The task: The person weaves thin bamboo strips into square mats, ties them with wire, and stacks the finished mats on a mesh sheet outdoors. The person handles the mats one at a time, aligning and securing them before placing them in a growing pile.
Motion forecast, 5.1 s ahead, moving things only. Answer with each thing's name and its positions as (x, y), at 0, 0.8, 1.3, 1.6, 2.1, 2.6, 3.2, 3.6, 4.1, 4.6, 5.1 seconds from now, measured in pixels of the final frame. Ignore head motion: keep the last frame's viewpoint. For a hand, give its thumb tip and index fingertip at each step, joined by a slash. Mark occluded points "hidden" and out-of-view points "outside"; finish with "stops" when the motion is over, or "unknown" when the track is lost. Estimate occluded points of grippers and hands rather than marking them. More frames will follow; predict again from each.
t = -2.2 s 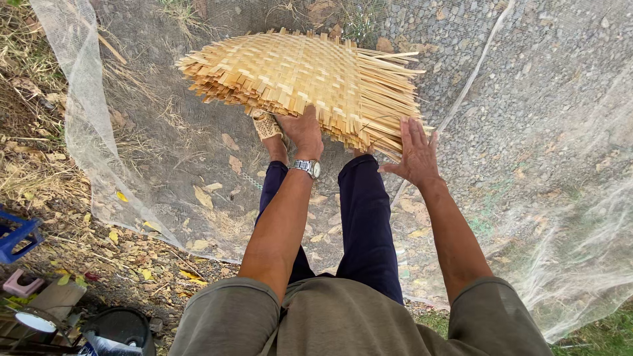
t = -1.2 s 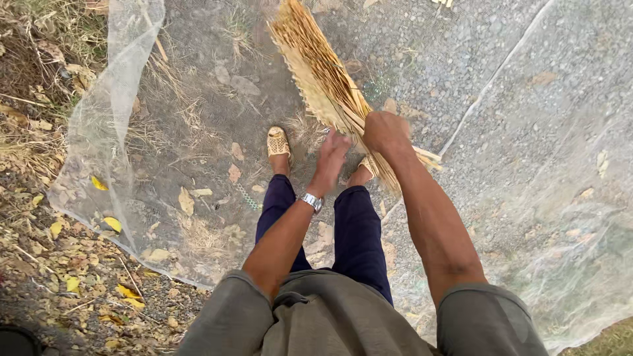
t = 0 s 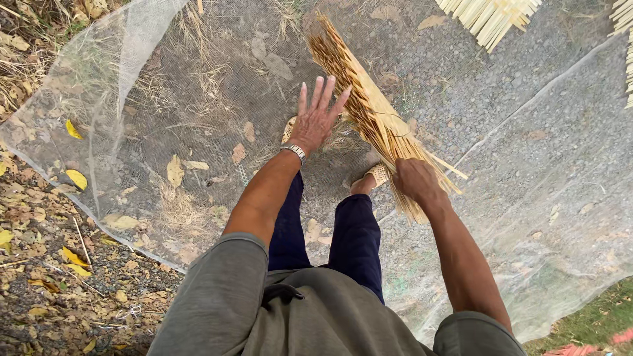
stack of woven bamboo mats: (371, 114) (400, 125) (455, 141) (544, 167) outside (538, 36) (454, 75) (405, 73) (396, 70) (394, 73) (389, 66)
left hand: (325, 123)/(348, 90) (378, 137)/(382, 135) (427, 147)/(426, 141) (515, 172)/(506, 159) unknown
right hand: (399, 171)/(404, 174) (431, 188)/(432, 192) (484, 220)/(506, 211) (431, 189)/(441, 180) (546, 121)/(515, 94) (487, 136)/(460, 120) (468, 140)/(468, 146) (378, 118)/(391, 121) (391, 113)/(394, 107) (393, 116)/(385, 116) (384, 119)/(376, 121)

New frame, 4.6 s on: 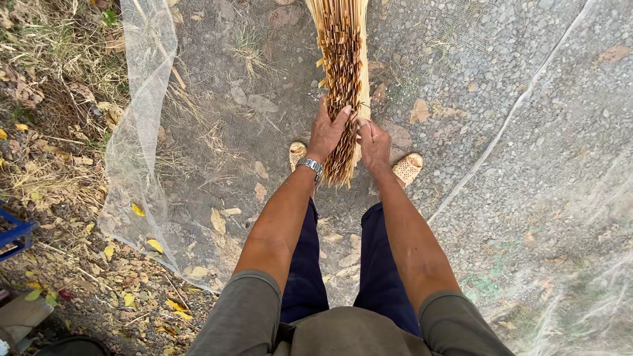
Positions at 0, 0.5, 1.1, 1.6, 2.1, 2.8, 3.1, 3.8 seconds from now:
stack of woven bamboo mats: (343, 79) (332, 75) (324, 72) (322, 74) (327, 66) (330, 58) (327, 62) (231, 105)
woven bamboo mat: hidden hidden (373, 71) (358, 75) (359, 71) (408, 66) (431, 83) (492, 121)
left hand: (349, 108)/(321, 95) (345, 118)/(294, 95) (337, 125)/(296, 97) (354, 117)/(301, 93) (357, 120)/(306, 95) (330, 117)/(285, 98) (324, 119)/(311, 126) (228, 138)/(222, 134)
right hand: (361, 122)/(358, 124) (357, 127)/(350, 132) (359, 130)/(381, 112) (361, 124)/(357, 119) (378, 122)/(369, 122) (426, 121)/(431, 112) (457, 148)/(459, 153) (511, 181)/(514, 163)

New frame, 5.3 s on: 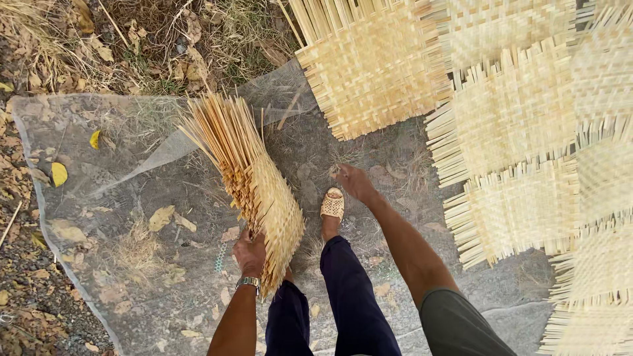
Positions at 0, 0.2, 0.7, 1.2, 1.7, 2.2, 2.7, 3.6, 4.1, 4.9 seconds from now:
stack of woven bamboo mats: (252, 193) (252, 191) (242, 198) (227, 212) (239, 204) (217, 219) (214, 220) (216, 230) (223, 234) (214, 235)
woven bamboo mat: hidden hidden hidden (247, 227) (264, 223) (199, 248) (141, 273) stops
left hand: (263, 232)/(244, 230) (263, 234)/(244, 229) (262, 243)/(242, 231) (253, 244)/(213, 232) (249, 241)/(234, 236) (221, 259)/(216, 270) (228, 265)/(222, 277) (238, 270)/(229, 260) (237, 267)/(227, 260) (241, 265)/(193, 269)
right hand: (340, 169)/(337, 169) (276, 243)/(284, 221) (260, 255)/(270, 233) (295, 233)/(294, 229) (316, 223)/(317, 210) (312, 196)/(308, 185) (292, 155)/(306, 138) (262, 261)/(266, 256) (255, 268)/(259, 269) (267, 255)/(267, 257)

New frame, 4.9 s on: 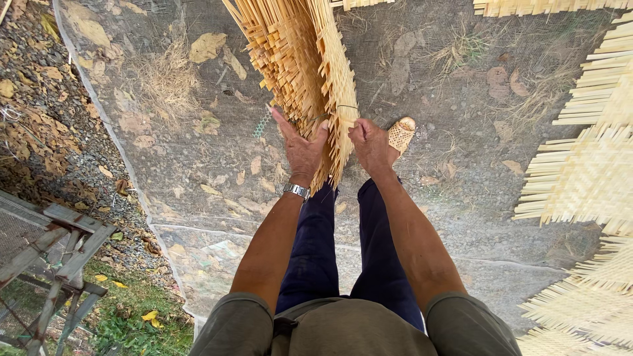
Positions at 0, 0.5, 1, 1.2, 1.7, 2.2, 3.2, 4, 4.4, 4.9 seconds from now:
stack of woven bamboo mats: (302, 74) (300, 79) (302, 73) (305, 76) (294, 66) (298, 67) (331, 86) (313, 78) (306, 82) (306, 81)
woven bamboo mat: hidden (364, 79) (393, 69) (415, 76) (505, 179) (510, 119) (529, 88) stops
left hand: (329, 124)/(269, 108) (319, 125)/(270, 108) (320, 124)/(265, 111) (306, 126)/(264, 109) (298, 125)/(258, 120) (296, 126)/(254, 123) (319, 108)/(299, 102) (331, 122)/(269, 107) (329, 126)/(271, 107) (308, 125)/(261, 106)
right hand: (352, 127)/(350, 128) (395, 113)/(394, 111) (412, 109)/(418, 95) (447, 125)/(448, 111) (577, 194)/(553, 178) (589, 107)/(566, 103) (319, 132)/(324, 111) (371, 123)/(363, 123) (363, 127)/(365, 118) (383, 152)/(382, 136)

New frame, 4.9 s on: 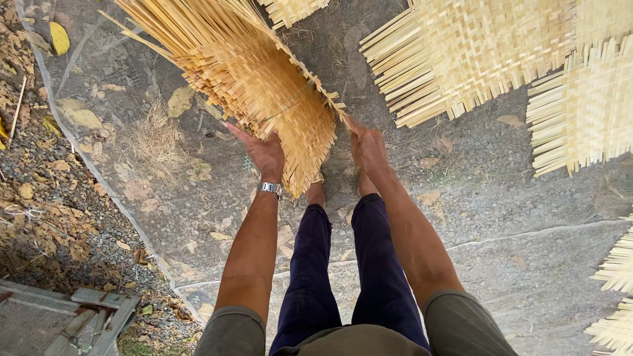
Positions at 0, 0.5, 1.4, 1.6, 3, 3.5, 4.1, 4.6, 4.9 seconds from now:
stack of woven bamboo mats: (257, 89) (239, 119) (208, 189) (216, 185) (315, 207) (387, 234) (377, 248) (372, 249) (367, 253)
woven bamboo mat: (297, 64) (340, 117) (355, 93) (364, 93) stops
left hand: (274, 131)/(221, 124) (239, 159)/(213, 148) (217, 232)/(209, 223) (226, 222)/(217, 212) (301, 246)/(290, 231) (371, 269)/(357, 249) (376, 278)/(360, 263) (377, 285)/(371, 274) (373, 275)/(367, 270)
right hand: (354, 134)/(347, 118) (417, 188)/(404, 175) (387, 56)/(381, 43) (347, 100)/(344, 79) (400, 262)/(402, 239) (380, 278)/(372, 251) (383, 287)/(379, 263) (386, 291)/(382, 273) (403, 282)/(398, 288)

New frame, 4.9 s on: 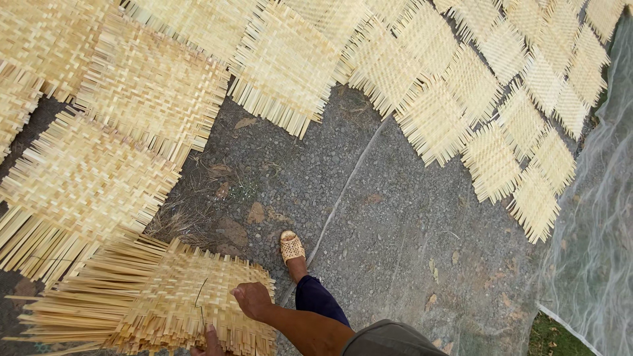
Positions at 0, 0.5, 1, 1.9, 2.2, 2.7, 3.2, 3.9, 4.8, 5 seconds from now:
stack of woven bamboo mats: (173, 302) (178, 287) (173, 310) (178, 305) (173, 289) (186, 293) (188, 289) (193, 321) (203, 321) (199, 320)
woven bamboo mat: hidden hidden (193, 273) (196, 266) (198, 266) (196, 226) (258, 170) (285, 183) (260, 149) (260, 149)
left hand: (211, 317)/(210, 319) (204, 311)/(219, 316) (207, 311)/(202, 340) (225, 293)/(189, 333) (222, 296)/(201, 325) (218, 318)/(210, 339) (218, 318)/(210, 339) (219, 339)/outside (226, 334)/(219, 351) (225, 330)/(217, 342)
right hand: (226, 292)/(239, 303) (217, 311)/(223, 314) (234, 280)/(242, 284) (249, 294)/(246, 272) (252, 304)/(246, 282) (273, 216)/(271, 215) (301, 147)/(297, 148) (294, 140)/(293, 142) (258, 233)/(255, 226) (253, 317)/(245, 305)

